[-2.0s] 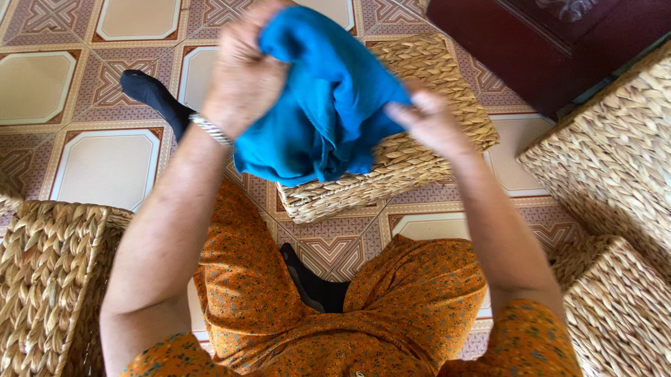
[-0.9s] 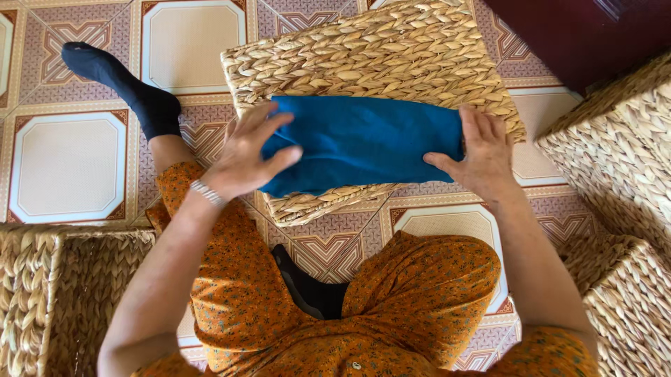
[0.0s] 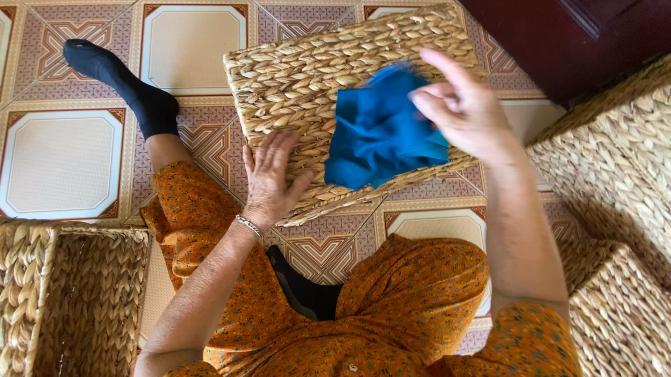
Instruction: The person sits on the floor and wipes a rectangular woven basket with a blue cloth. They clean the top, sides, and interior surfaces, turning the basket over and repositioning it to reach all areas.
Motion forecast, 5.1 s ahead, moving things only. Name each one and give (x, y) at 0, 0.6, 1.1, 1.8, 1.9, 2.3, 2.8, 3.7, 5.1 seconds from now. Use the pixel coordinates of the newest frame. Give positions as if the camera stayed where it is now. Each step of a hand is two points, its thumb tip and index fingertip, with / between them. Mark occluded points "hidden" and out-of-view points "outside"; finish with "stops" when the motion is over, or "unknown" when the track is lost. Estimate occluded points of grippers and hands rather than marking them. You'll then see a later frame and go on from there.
blue cloth: (383, 131) (358, 131) (466, 115) (386, 145) (443, 135) (454, 144) (450, 159) (510, 166) outside
large rectangular woven basket: (356, 105) (365, 114) (356, 118) (369, 117) (368, 116) (372, 125) (380, 123) (392, 110) outside
left hand: (312, 172)/(297, 136) (279, 165)/(256, 137) (280, 168)/(259, 137) (286, 158)/(260, 134) (288, 160)/(259, 135) (289, 158)/(257, 137) (293, 162)/(272, 138) (334, 178)/(311, 153) outside
right hand: (430, 96)/(438, 62) (300, 176)/(332, 113) (471, 119)/(476, 94) (404, 161)/(389, 154) (450, 147)/(449, 132) (433, 163)/(454, 143) (444, 178)/(456, 167) (516, 164)/(517, 152) outside

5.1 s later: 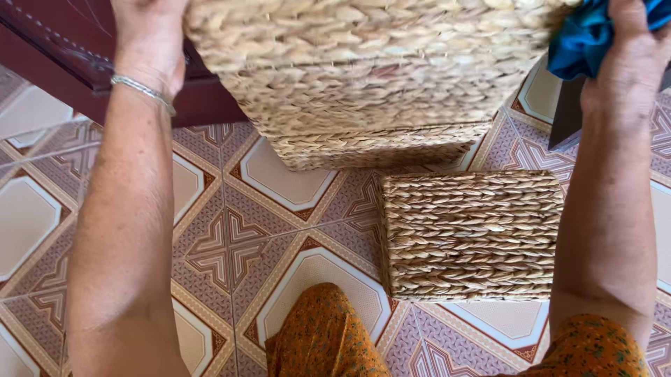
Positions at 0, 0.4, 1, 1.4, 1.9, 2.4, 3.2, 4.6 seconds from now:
blue cloth: (587, 40) (579, 39) (566, 60) (458, 148) (507, 173) (572, 258) (568, 262) (259, 298)
small rectangular woven basket: (472, 237) (472, 237) (472, 237) (472, 237) (472, 237) (476, 260) (480, 259) (182, 331)
right hand: (624, 16)/(630, 5) outside (593, 44)/(634, 32) (452, 144)/(468, 140) (492, 190)/(520, 168) (569, 280)/(585, 259) (568, 275)/(580, 251) (267, 304)/(258, 273)

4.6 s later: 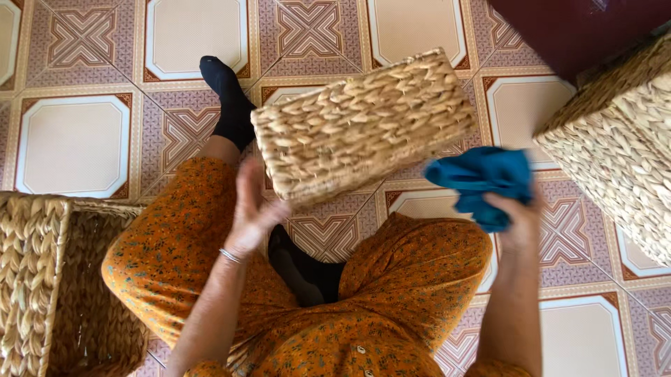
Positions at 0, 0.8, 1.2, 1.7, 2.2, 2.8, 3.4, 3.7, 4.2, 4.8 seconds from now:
blue cloth: (484, 180) (279, 134) (416, 77) (267, 166) (414, 97) (375, 101) (274, 163) (406, 104) (293, 169) (469, 94)
small rectangular woven basket: (362, 126) (371, 108) (335, 117) (316, 152) (271, 154) (342, 112) (371, 103) (360, 105) (371, 106) (369, 138)
left hand: (283, 205)/(258, 164) (322, 194)/(261, 124) (326, 187)/(264, 117) (329, 189)/(283, 136) (329, 188)/(272, 126) (320, 184)/(255, 122) (320, 188)/(257, 129) (317, 182)/(253, 124) (315, 180)/(259, 128) (341, 220)/(282, 164)
right hand: (489, 191)/(507, 164) (269, 185)/(269, 158) (410, 97)/(421, 64) (288, 184)/(275, 162) (405, 124)/(414, 104) (389, 123)/(392, 96) (283, 185)/(281, 168) (406, 136)/(420, 115) (301, 194)/(299, 179) (462, 114)/(479, 87)

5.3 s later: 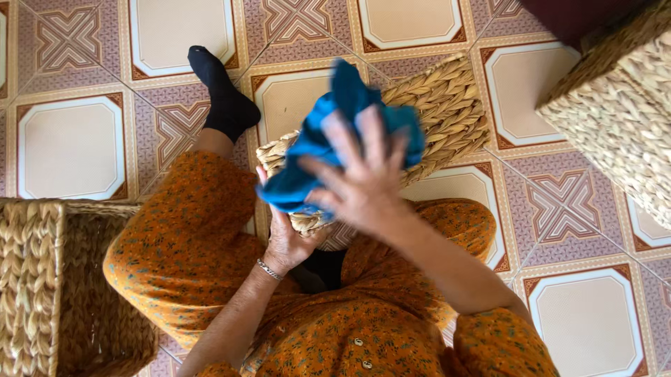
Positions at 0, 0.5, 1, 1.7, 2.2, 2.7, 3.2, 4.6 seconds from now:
blue cloth: (341, 136) (418, 93) (305, 174) (406, 80) (435, 81) (478, 115) (370, 84) (418, 112)
small rectangular woven basket: (383, 136) (359, 156) (376, 137) (358, 122) (356, 107) (350, 117) (349, 110) (344, 120)
left hand: (333, 230)/(268, 178) (334, 230)/(267, 184) (327, 225)/(286, 181) (322, 196)/(251, 139) (314, 181)/(248, 130) (304, 190)/(267, 169) (277, 152)/(260, 143) (280, 145)/(265, 131)
right hand: (306, 194)/(306, 156) (425, 97)/(433, 81) (296, 198)/(297, 181) (394, 99)/(409, 82) (432, 95)/(449, 81) (483, 115)/(483, 105) (357, 92)/(363, 92) (417, 124)/(445, 106)

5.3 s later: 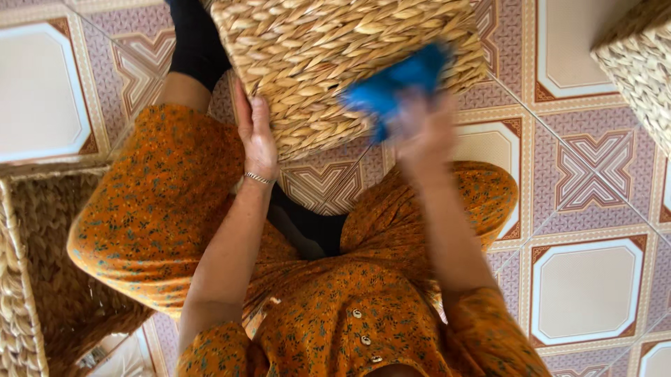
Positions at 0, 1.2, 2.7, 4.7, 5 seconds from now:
blue cloth: (398, 89) (487, 64) (517, 45) outside outside
small rectangular woven basket: (346, 63) (343, 60) (351, 58) (325, 20) (331, 19)
left hand: (258, 96)/(239, 76) (363, 114)/(360, 118) (301, 146)/(243, 97) (178, 22)/(176, 7) (170, 11)/(174, 1)
right hand: (393, 108)/(416, 89) (473, 71)/(511, 53) (530, 49)/(543, 32) outside (368, 7)/outside

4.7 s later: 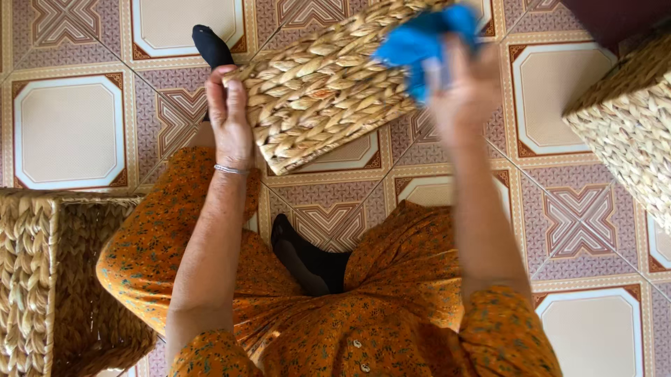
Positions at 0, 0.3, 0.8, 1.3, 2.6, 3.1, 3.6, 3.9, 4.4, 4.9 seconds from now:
blue cloth: (428, 47) (390, 54) (385, 61) (478, 67) (496, 89) (480, 141) (462, 32) (473, 93) (478, 96) (492, 141)
small rectangular woven basket: (346, 84) (349, 84) (345, 82) (350, 75) (369, 90) (361, 101) (373, 107) (370, 107) (376, 107) (368, 110)
left hand: (235, 83)/(234, 73) (227, 76)/(230, 69) (230, 77)/(232, 68) (228, 77)/(228, 63) (311, 131)/(267, 89) (292, 140)/(275, 92) (296, 135)/(275, 95) (298, 119)/(271, 88) (303, 132)/(281, 87) (304, 121)/(278, 94)
right hand: (416, 62)/(436, 34) (382, 75)/(393, 54) (391, 70)/(409, 54) (476, 79)/(475, 71) (486, 95)/(511, 76) (477, 148)/(502, 125) (464, 26)/(487, 3) (475, 106)/(493, 95) (467, 77)/(482, 72) (486, 134)/(504, 119)

